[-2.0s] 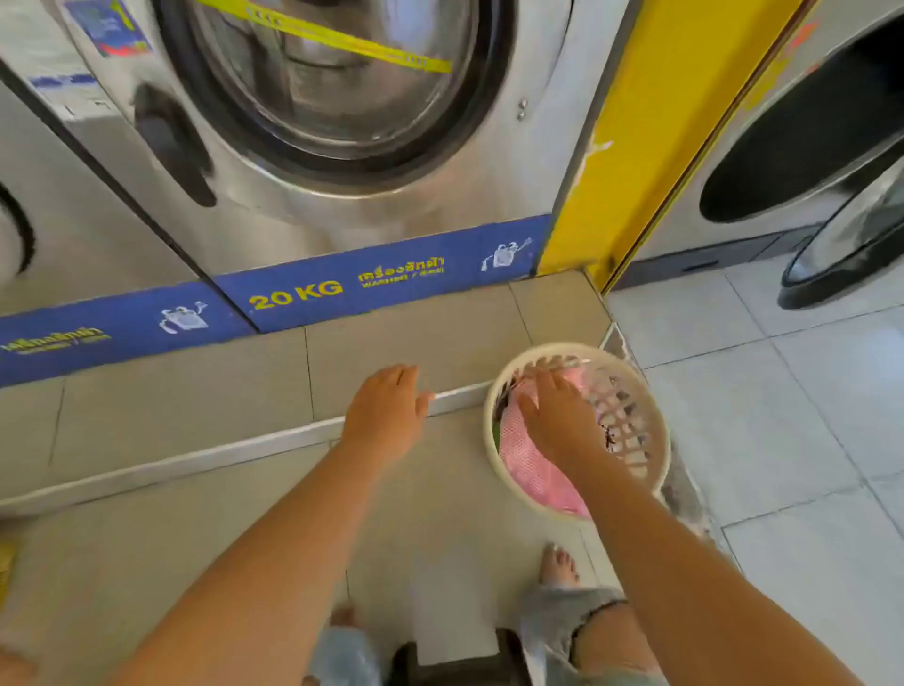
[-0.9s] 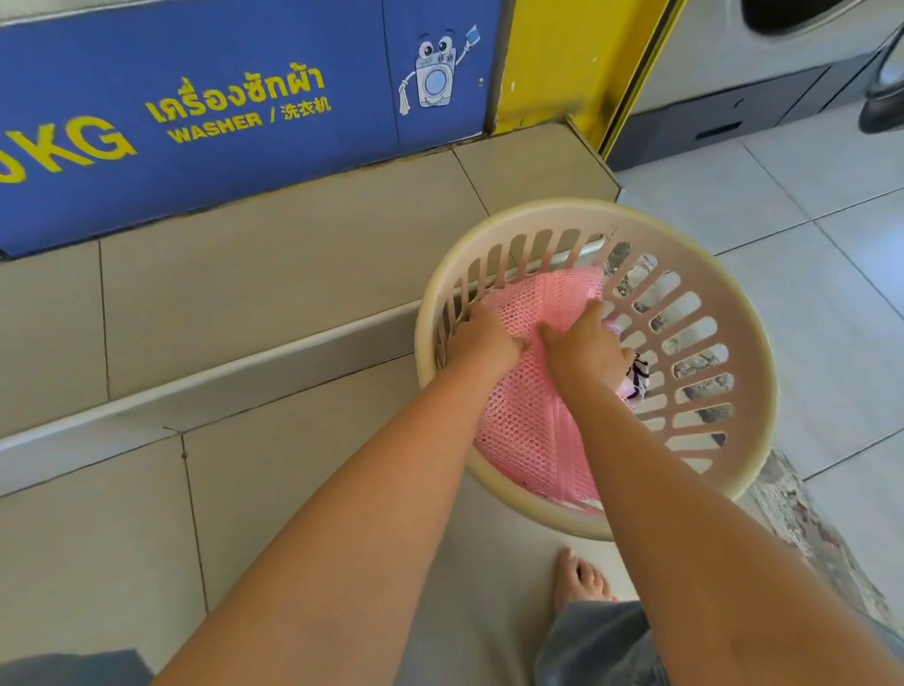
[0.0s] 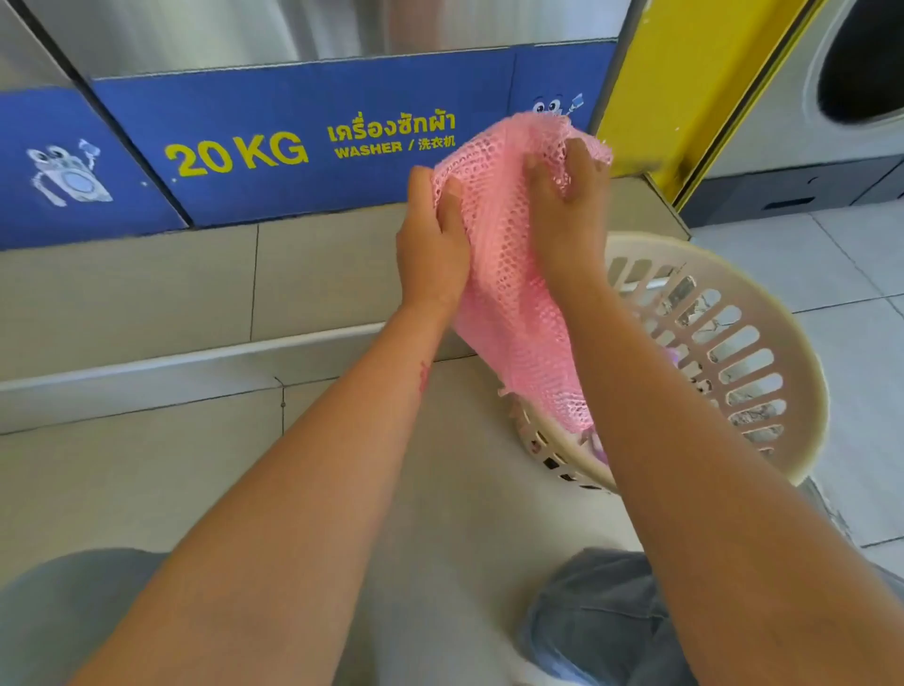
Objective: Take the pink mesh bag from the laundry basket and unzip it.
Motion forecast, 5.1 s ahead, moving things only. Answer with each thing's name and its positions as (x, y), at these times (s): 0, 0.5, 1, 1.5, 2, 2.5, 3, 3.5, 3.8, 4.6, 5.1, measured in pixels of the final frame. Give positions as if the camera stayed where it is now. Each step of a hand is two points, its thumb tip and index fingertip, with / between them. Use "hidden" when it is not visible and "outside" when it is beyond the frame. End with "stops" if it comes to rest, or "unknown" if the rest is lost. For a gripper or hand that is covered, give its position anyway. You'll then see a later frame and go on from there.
pink mesh bag: (516, 269) (365, 398) (377, 431) (378, 396) (378, 396) (358, 420) (336, 433) (339, 430) (336, 432) (342, 431) (347, 453)
left hand: (448, 182)/(446, 199) (318, 283)/(322, 290) (354, 327)/(356, 334) (354, 412)/(362, 460) (354, 413)/(369, 447) (352, 388)/(359, 386) (347, 379)/(342, 390) (356, 391)/(332, 377) (318, 413)/(289, 392) (325, 424)/(330, 414) (379, 394)/(359, 386)
right hand: (534, 155)/(536, 170) (415, 299)/(410, 299) (399, 395)/(416, 377) (423, 366)/(431, 364) (424, 365)/(430, 363) (400, 380)/(408, 363) (362, 411)/(365, 402) (369, 402)/(373, 407) (425, 379)/(427, 381) (439, 365)/(437, 372) (384, 369)/(385, 371)

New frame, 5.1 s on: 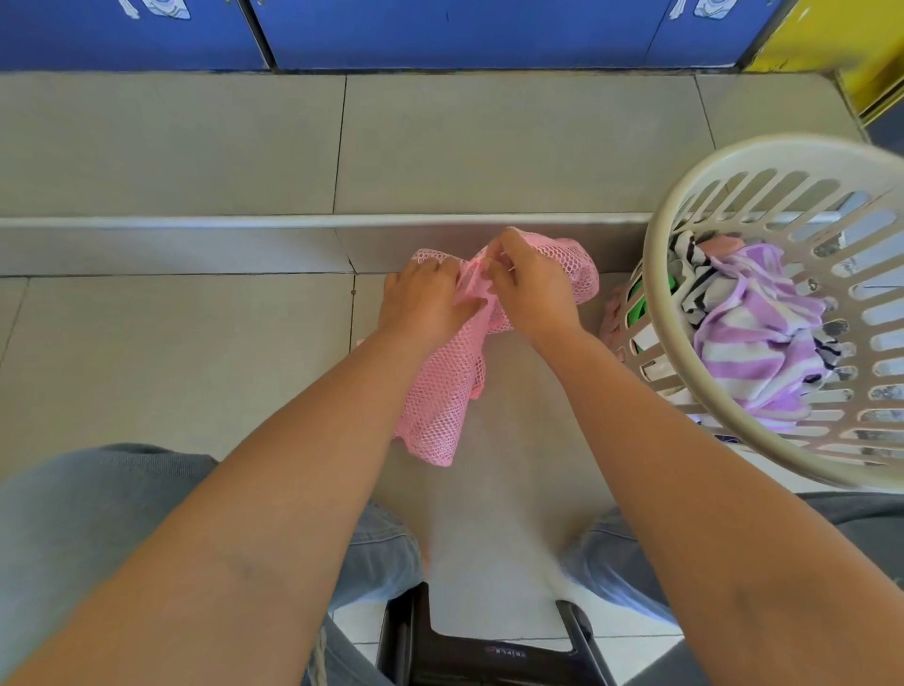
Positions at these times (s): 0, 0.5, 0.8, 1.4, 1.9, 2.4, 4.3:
pink mesh bag: (459, 347) (456, 329) (460, 337) (451, 375) (449, 366) (440, 369) (458, 377)
left hand: (478, 292)/(454, 279) (431, 367)/(425, 372) (442, 359)/(433, 360) (454, 314)/(408, 303) (439, 271)/(454, 286) (448, 345)/(404, 343) (449, 299)/(438, 297)
right hand: (493, 263)/(492, 265) (590, 232)/(584, 237) (575, 239)/(572, 240) (505, 317)/(573, 323) (510, 362)/(552, 379) (474, 365)/(504, 396) (580, 261)/(593, 224)

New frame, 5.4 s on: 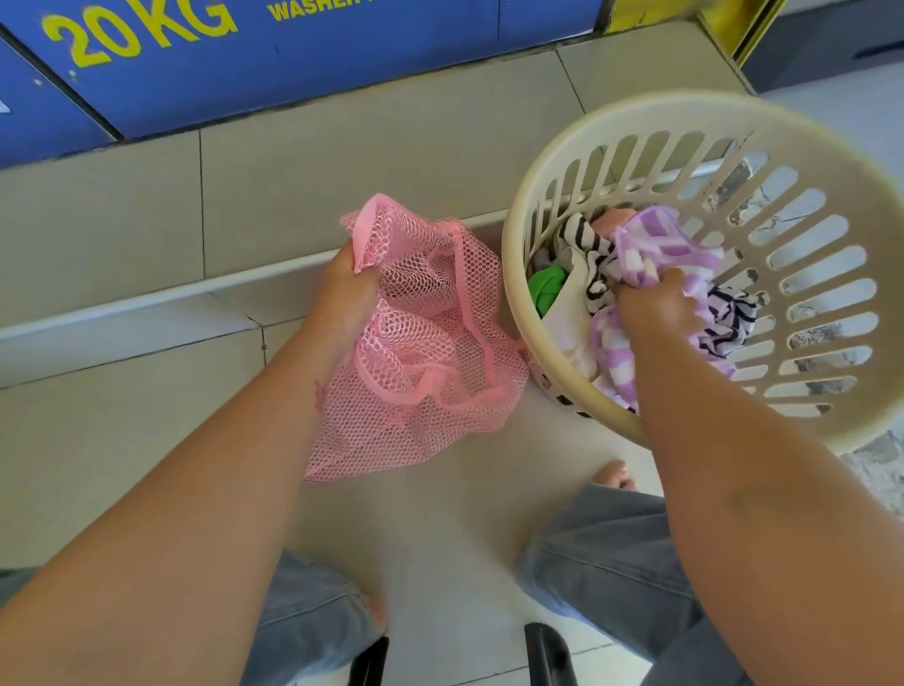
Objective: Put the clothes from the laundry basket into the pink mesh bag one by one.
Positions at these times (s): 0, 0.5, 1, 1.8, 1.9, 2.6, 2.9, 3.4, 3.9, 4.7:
pink mesh bag: (421, 354) (398, 359) (302, 390) (341, 428) (339, 420) (346, 378) (339, 372) (346, 372) (360, 367) (360, 368)
purple and white striped garment: (657, 283) (597, 125) (368, 358) (443, 373) (466, 400) (401, 365) (402, 370) (386, 361) (414, 359) (402, 360)
left hand: (380, 263)/(386, 234) (347, 272)/(356, 240) (288, 246)/(290, 230) (340, 262)/(352, 250) (327, 241)/(341, 225) (277, 262)/(304, 263) (229, 238)/(284, 251) (253, 255)/(299, 269) (294, 288)/(269, 281) (291, 267)/(305, 263)
right hand: (625, 281)/(662, 281) (588, 163)/(614, 163) (386, 401)/(376, 383) (423, 445)/(429, 436) (411, 419)/(427, 412) (455, 351)/(465, 299) (473, 358)/(480, 320) (399, 306)/(400, 300) (375, 401)/(369, 366) (376, 383)/(377, 371)

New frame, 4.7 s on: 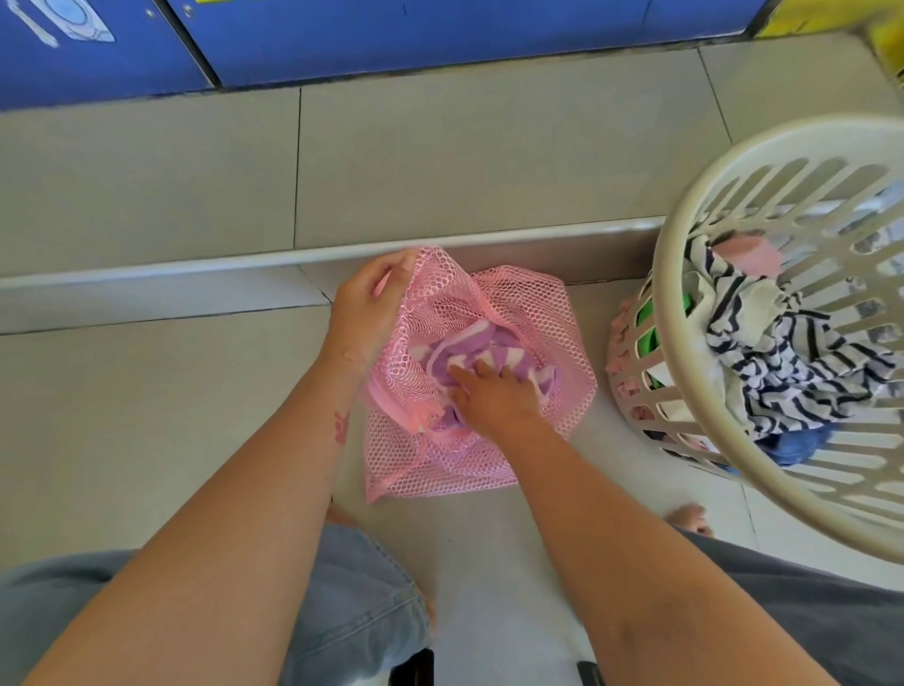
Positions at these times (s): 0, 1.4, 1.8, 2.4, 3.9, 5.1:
pink mesh bag: (466, 375) (513, 382) (512, 399) (480, 423) (421, 370) (443, 396)
purple and white striped garment: (487, 365) (524, 381) stops
black and white striped garment: (780, 347) (766, 346) (781, 320) (671, 294) (492, 397) (501, 345)
left hand: (413, 255)/(421, 252) (480, 250)/(481, 239) (468, 258)/(471, 250) (412, 241)/(429, 236) (389, 258)/(415, 250) (425, 255)/(458, 252)
right hand: (456, 385)/(454, 370) (697, 356)/(732, 315) (791, 293)/(826, 271) (575, 285)/(581, 225) (471, 463)/(526, 381) (487, 331)/(503, 288)

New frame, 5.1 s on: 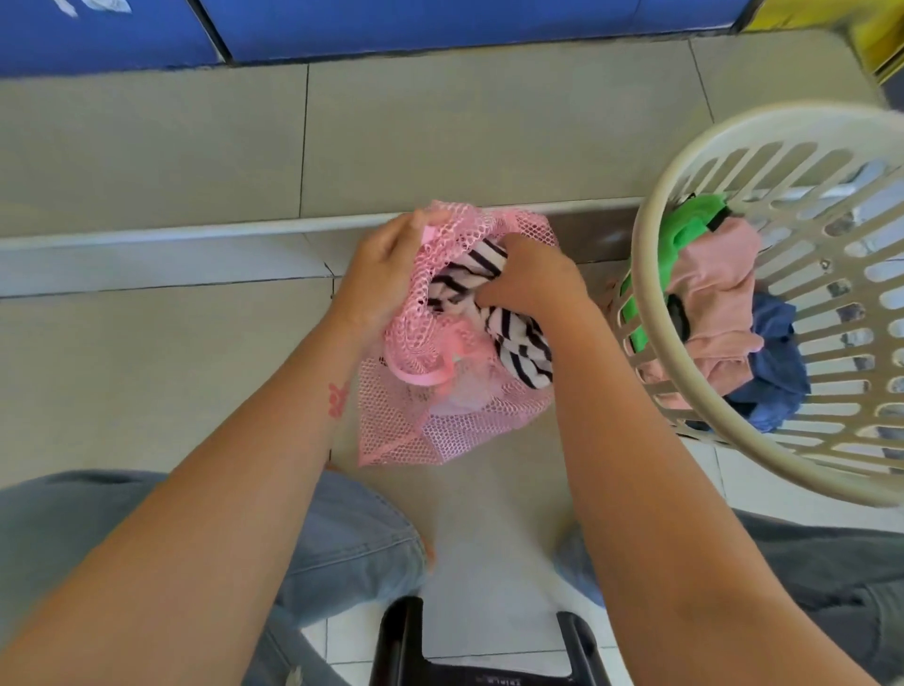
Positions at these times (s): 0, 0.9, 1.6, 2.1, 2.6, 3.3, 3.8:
pink mesh bag: (438, 347) (441, 340) (472, 355) (489, 334) (496, 325) (464, 350) (413, 337)
black and white striped garment: (494, 311) (460, 322) (477, 339) stops
green cloth with black trim: (681, 233) (681, 233) (670, 244) (664, 250) (653, 272) (786, 139) (461, 292)
left hand: (425, 213)/(456, 214) (375, 210)/(408, 212) (426, 200)/(449, 187) (448, 197)/(472, 184) (457, 182)/(483, 172) (402, 192)/(439, 182) (331, 180)/(361, 164)
right hand: (481, 294)/(498, 256) (439, 355)/(451, 318) (671, 190)/(730, 142) (662, 231)/(705, 255) (628, 285)/(630, 298) (797, 171)/(791, 165) (482, 301)/(488, 284)

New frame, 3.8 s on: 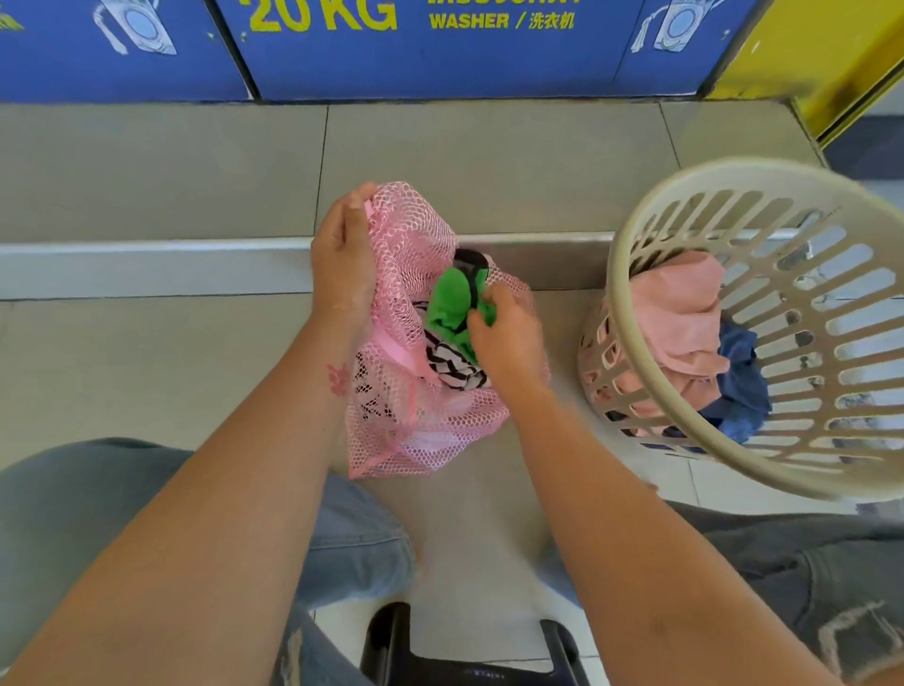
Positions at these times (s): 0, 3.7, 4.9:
pink mesh bag: (417, 339) (494, 338) (403, 341)
green cloth with black trim: (459, 304) (499, 347) hidden
salmon pink garment: (675, 325) (668, 310) (429, 342)
left hand: (355, 200)/(380, 189) (481, 191)/(499, 186) (382, 194)/(417, 187)
right hand: (478, 312)/(483, 299) (670, 300)/(663, 273) (411, 313)/(409, 307)

